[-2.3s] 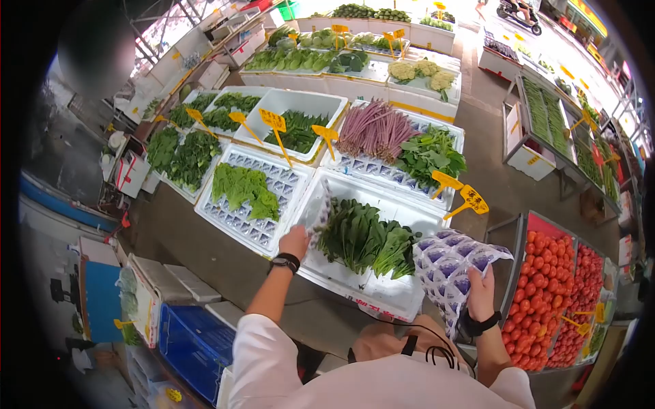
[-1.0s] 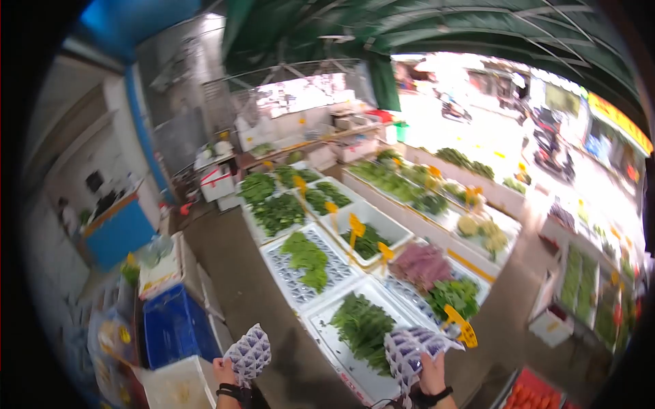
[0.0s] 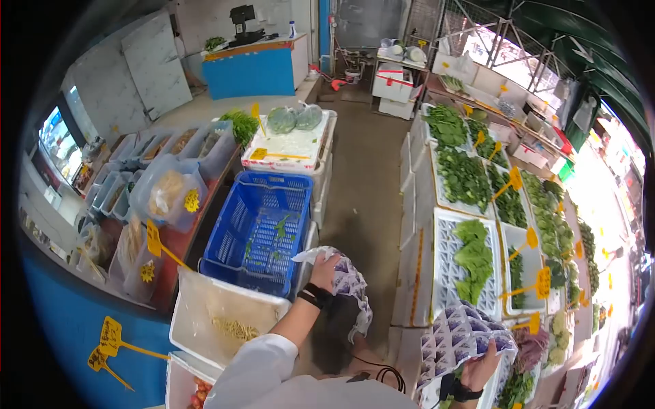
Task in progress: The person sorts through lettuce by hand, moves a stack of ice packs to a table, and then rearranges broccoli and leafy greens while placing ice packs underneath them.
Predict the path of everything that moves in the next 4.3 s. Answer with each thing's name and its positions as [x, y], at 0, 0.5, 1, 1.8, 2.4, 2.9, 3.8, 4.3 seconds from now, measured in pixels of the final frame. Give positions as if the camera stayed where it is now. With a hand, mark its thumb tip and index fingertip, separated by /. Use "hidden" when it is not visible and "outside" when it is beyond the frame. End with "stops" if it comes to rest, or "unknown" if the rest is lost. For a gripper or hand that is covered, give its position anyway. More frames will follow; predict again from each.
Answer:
purple-and-white ice pack sheet: [343, 283] [350, 153] [358, 105] [367, 57] [415, 58] [448, 71] [498, 90] [509, 95]
purple-and-white ice pack sheet: [461, 340] [453, 188] [441, 127] [421, 64] [439, 66] [459, 73] [485, 88] [517, 105]
left hand: [337, 256]/[336, 252] [344, 126]/[344, 124] [355, 83]/[356, 83] [368, 49]/[368, 49] [418, 47]/[418, 48] [452, 58]/[453, 60] [501, 74]/[501, 76] [510, 80]/[511, 82]
right hand: [495, 340]/[495, 336] [473, 186]/[476, 185] [454, 121]/[462, 131] [427, 64]/[430, 64] [441, 67]/[445, 69] [458, 70]/[462, 75] [486, 84]/[485, 89] [520, 101]/[523, 107]

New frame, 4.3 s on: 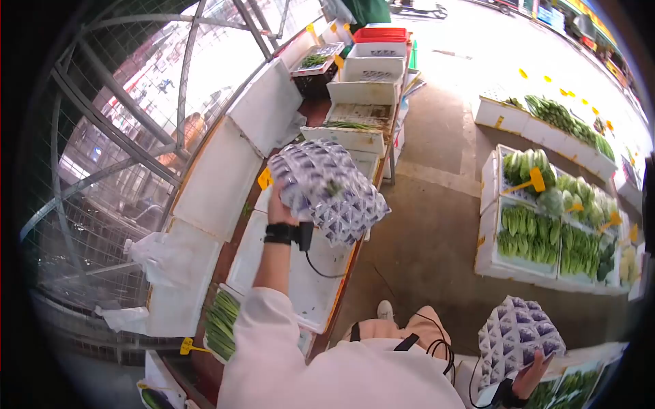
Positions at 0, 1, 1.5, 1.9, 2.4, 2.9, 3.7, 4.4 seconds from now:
purple-and-white ice pack sheet: [325, 192] [313, 176] [313, 176] [313, 176] hidden hidden hidden hidden
purple-and-white ice pack sheet: [515, 337] [332, 202] [334, 200] [340, 209] [344, 202] stops
left hand: [286, 182]/[294, 178] [305, 280]/[302, 278] [371, 280]/[366, 281] [412, 301]/[407, 302] [457, 331]/[452, 331] [467, 361]/[463, 362] outside outside
right hand: [540, 353]/[550, 341] [340, 165]/[335, 166] [334, 163]/[324, 158] [333, 160]/[340, 173] [341, 200]/[344, 203] [379, 303]/[375, 296] outside outside

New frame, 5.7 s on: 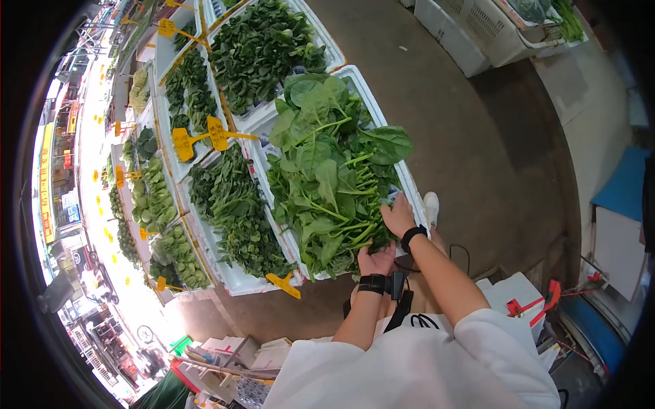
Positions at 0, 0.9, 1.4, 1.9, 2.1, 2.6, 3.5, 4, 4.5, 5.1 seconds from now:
purple-and-white ice pack sheet: [392, 196] [386, 205] [382, 211] [390, 201] [396, 199] [396, 191] [398, 186] [402, 198] [400, 208] [412, 201]
left hand: [370, 240]/[378, 235] [359, 248]/[371, 239] [351, 252]/[357, 242] [369, 251]/[379, 251] [387, 265]/[385, 259] [396, 233]/[384, 196] [406, 246]/[398, 215] [394, 240]/[393, 225] [387, 244]/[386, 236] [401, 236]/[398, 220]
right hand: [383, 206]/[399, 196] [378, 207]/[383, 198] [383, 214]/[385, 202] [390, 205]/[396, 192] [396, 203]/[400, 190] [402, 205]/[404, 190] [405, 198]/[408, 184] [409, 198]/[409, 185] [410, 199]/[410, 184] [421, 202]/[421, 187]

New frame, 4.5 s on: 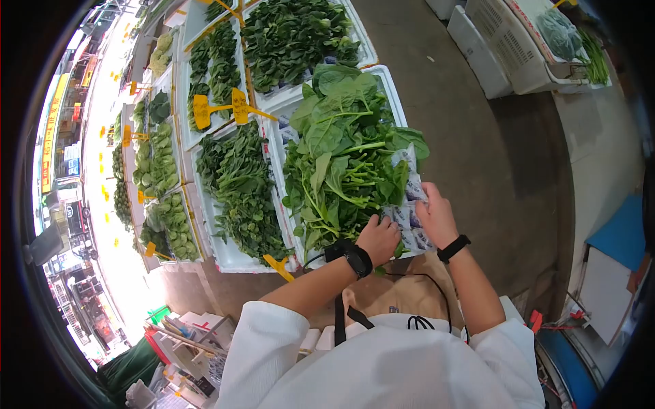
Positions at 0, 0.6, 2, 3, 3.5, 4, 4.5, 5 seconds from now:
bunch of broad-leaf greens: [346, 166] [345, 165] [351, 190] [351, 192] [339, 207] [346, 191] stops
purple-and-white ice pack sheet: [409, 210] [422, 205] [399, 227] [399, 227] [399, 227] [399, 227] [404, 201] [410, 211]
loose green leaf: hidden hidden hidden hidden hidden [408, 198] [408, 198] [360, 233]
left hand: [390, 243]/[390, 235] [404, 238]/[405, 221] [375, 247]/[384, 247] [370, 237]/[369, 239] [350, 238]/[345, 245] [386, 257]/[379, 266] [414, 204]/[409, 211] [371, 238]/[368, 244]
right hand: [422, 202]/[423, 189] [431, 207]/[433, 193] [369, 184]/[387, 171] [378, 196]/[384, 192] [367, 197]/[372, 192] [419, 179]/[410, 163] [422, 186]/[419, 178] [413, 182]/[409, 172]

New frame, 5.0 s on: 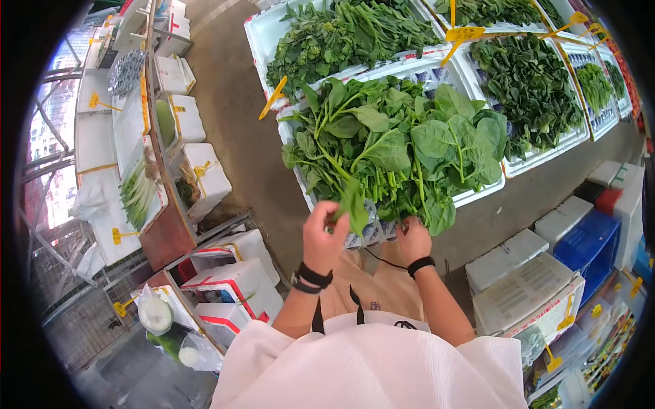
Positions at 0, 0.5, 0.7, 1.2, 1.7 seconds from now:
purple-and-white ice pack sheet: [370, 229] [362, 227] [362, 227] [379, 227] [395, 244]
left hand: [347, 214]/[340, 211] [329, 196]/[326, 196] [330, 216]/[328, 215] [396, 220]/[387, 218] [412, 195]/[401, 205]
right hand: [399, 228]/[409, 222] [395, 219]/[403, 212] [395, 214]/[401, 207] [403, 237]/[418, 229] [405, 243]/[407, 238]

